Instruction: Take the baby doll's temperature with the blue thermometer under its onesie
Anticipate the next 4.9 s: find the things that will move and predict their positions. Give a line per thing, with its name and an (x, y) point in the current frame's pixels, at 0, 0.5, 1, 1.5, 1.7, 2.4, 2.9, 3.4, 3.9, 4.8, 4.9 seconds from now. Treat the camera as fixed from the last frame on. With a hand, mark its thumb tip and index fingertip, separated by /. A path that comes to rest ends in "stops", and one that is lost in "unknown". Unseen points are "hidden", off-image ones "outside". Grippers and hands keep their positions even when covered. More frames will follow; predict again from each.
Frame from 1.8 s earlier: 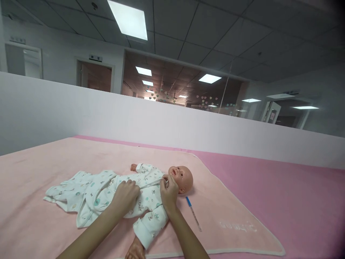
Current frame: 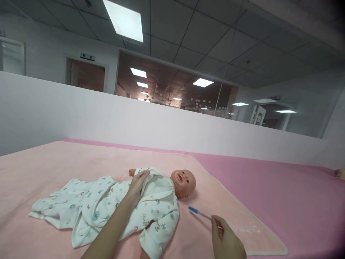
left hand: (151, 170)/(152, 172) (150, 171)/(152, 172) (144, 174)/(149, 168) (143, 179)/(145, 175) (141, 181)/(147, 170) stops
right hand: (212, 219)/(210, 218) (163, 177)/(158, 175) (163, 180)/(158, 176) (164, 181)/(157, 179) (175, 182)/(168, 186) (192, 171)/(191, 174) (191, 171)/(186, 173) (191, 173)/(185, 175) (192, 173)/(183, 176) stops

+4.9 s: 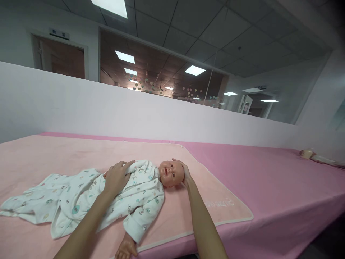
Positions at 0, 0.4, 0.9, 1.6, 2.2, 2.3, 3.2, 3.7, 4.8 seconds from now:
right hand: (176, 161)/(168, 164) (177, 161)/(171, 161) (179, 159)/(173, 159) (177, 160)/(174, 158) unknown

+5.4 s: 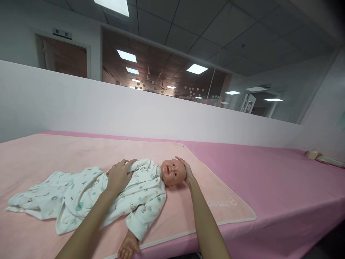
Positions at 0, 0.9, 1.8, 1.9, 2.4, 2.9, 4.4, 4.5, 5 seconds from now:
blue-tipped thermometer: hidden hidden hidden hidden (159, 159) (144, 161) stops
left hand: (129, 170)/(136, 160) (148, 176)/(150, 173) (145, 165)/(150, 164) (145, 165)/(150, 165) (152, 177)/(153, 178) (133, 158)/(135, 162) (134, 158)/(131, 168) stops
right hand: (180, 158)/(174, 161) (167, 164)/(166, 163) (149, 168)/(146, 171) (152, 168)/(147, 170) (173, 156)/(168, 154) (155, 161)/(154, 156) stops

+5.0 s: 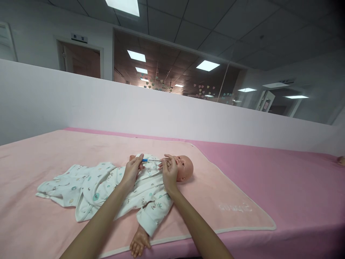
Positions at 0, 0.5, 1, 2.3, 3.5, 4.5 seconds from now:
blue-tipped thermometer: (154, 160) (155, 159) (200, 204) stops
left hand: (144, 155)/(141, 166) (145, 156)/(143, 168) (165, 177)/(163, 171) (162, 171)/(165, 168) (159, 169)/(161, 172) (148, 176)/(150, 174)
right hand: (164, 159)/(165, 155) (168, 156)/(168, 152) (209, 207)/(209, 205) (165, 171)/(161, 170) (167, 170)/(164, 168) (151, 177)/(148, 175)

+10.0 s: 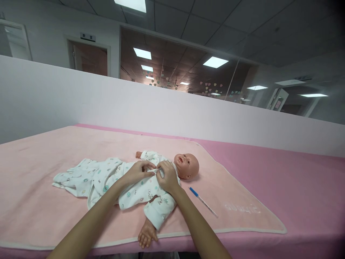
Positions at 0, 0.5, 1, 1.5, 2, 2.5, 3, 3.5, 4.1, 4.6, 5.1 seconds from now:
left hand: (156, 172)/(156, 169) (155, 173)/(155, 173) (154, 171)/(155, 173) (154, 168)/(153, 172) (143, 170)/(143, 176) (142, 181)/(142, 176) (139, 177)/(143, 176) (137, 176)/(143, 175) (139, 174)/(142, 175) (139, 173)/(141, 176) (140, 173)/(139, 178)
right hand: (159, 171)/(157, 171) (160, 172)/(157, 171) (159, 171)/(156, 169) (155, 173)/(154, 169) (149, 173)/(147, 170) (145, 173)/(145, 174) (145, 173)/(145, 174) (146, 173)/(146, 174) (145, 173)/(146, 174) (146, 171)/(147, 173) (142, 177)/(145, 172)

